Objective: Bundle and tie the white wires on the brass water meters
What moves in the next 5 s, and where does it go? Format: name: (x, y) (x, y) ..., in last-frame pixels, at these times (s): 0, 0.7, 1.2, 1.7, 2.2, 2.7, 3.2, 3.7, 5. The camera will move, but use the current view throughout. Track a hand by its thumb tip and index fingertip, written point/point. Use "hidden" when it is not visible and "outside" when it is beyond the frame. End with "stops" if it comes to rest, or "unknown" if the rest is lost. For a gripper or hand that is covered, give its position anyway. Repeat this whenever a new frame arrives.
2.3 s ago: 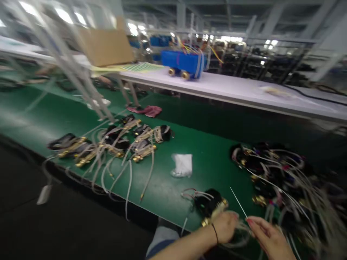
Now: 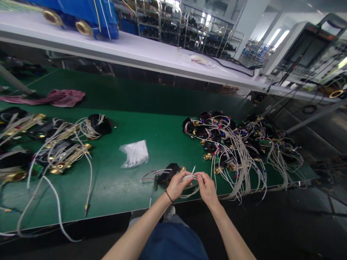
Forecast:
white twist tie: (194, 174) (192, 175) (192, 177) (193, 181) (193, 184) stops
left hand: (193, 179)/(194, 178) (192, 178)/(191, 181) (193, 181)/(192, 183) (193, 184)/(192, 185) (193, 189)/(192, 189) (192, 187)/(192, 188) (192, 189)/(191, 191) stops
right hand: (200, 176)/(195, 176) (197, 177)/(196, 178) (195, 178)/(194, 180) (195, 174)/(193, 180) (198, 187)/(195, 186) (195, 185)/(195, 189) (198, 188)/(197, 188) (196, 183)/(194, 190) (195, 188)/(192, 182)

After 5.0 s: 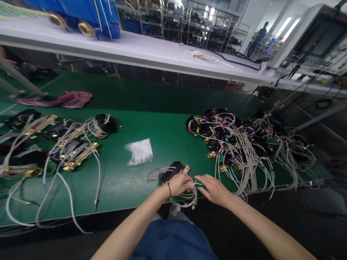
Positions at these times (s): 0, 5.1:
right hand: (199, 187)/(195, 180) (212, 148)/(206, 152)

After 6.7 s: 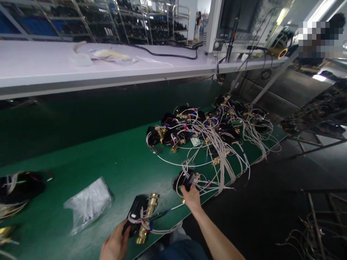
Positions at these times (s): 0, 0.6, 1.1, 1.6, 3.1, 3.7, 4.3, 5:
brass water meter with black housing and white wires: (142, 215) (130, 219) (130, 219) (130, 219) hidden (115, 249) (108, 255) outside
brass water meter with black housing and white wires: (187, 182) (175, 193) stops
left hand: (130, 227)/(130, 220) (161, 226)/(166, 213) (203, 206)/(205, 188) (210, 217)/(205, 215) outside outside outside outside
right hand: (184, 184)/(189, 184) (211, 180)/(222, 180) (223, 178)/(222, 183) (245, 162)/(247, 158) unknown

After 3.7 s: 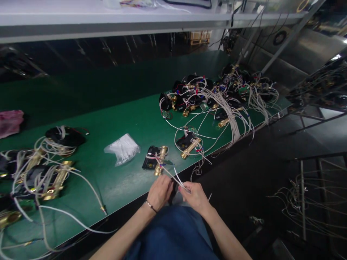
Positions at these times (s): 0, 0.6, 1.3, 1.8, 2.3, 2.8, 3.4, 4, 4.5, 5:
brass water meter with black housing and white wires: (156, 159) (152, 160) (148, 160) (146, 159) (147, 161) (146, 160) (147, 160) (149, 165) (145, 162) (152, 167)
left hand: (174, 185)/(174, 183) (174, 180)/(174, 179) (162, 170)/(161, 176) (158, 163)/(157, 172) (169, 159)/(171, 164) (166, 165)/(156, 175) (163, 160)/(155, 170) (137, 148)/(136, 160) (173, 168)/(168, 174) (148, 148)/(148, 155)
right hand: (182, 189)/(180, 195) (179, 186)/(178, 188) (214, 170)/(210, 181) (242, 178)/(244, 182) (185, 179)/(186, 185) (183, 166)/(180, 168) (181, 158)/(175, 159) (205, 166)/(204, 168) (174, 172)/(180, 172) (193, 171)/(194, 177)

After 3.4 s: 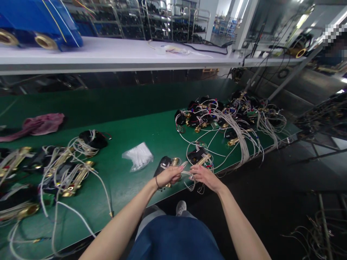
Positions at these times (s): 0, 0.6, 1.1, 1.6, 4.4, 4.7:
brass water meter with black housing and white wires: (167, 167) (166, 173) (165, 168) (169, 174) (156, 171) (158, 174)
left hand: (183, 168)/(175, 177) (161, 154)/(159, 165) (191, 177)/(185, 182) (171, 155)/(170, 161) (179, 194)/(184, 188) (176, 187)/(180, 185)
right hand: (199, 168)/(192, 169) (218, 180)/(215, 183) (191, 181)/(196, 182) (207, 183)/(207, 190) (141, 163)/(141, 166) (146, 163)/(147, 166)

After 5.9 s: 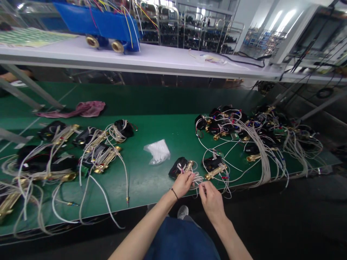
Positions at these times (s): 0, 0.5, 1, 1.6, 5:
white twist tie: (198, 184) (198, 176) (197, 175) (197, 179) hidden
left hand: (194, 176)/(195, 182) (198, 180)/(198, 183) (197, 180)/(197, 182) (197, 185)/(195, 187) unknown
right hand: (201, 186)/(199, 188) (203, 174)/(197, 176) (197, 176)/(197, 179) (198, 179)/(199, 183) unknown

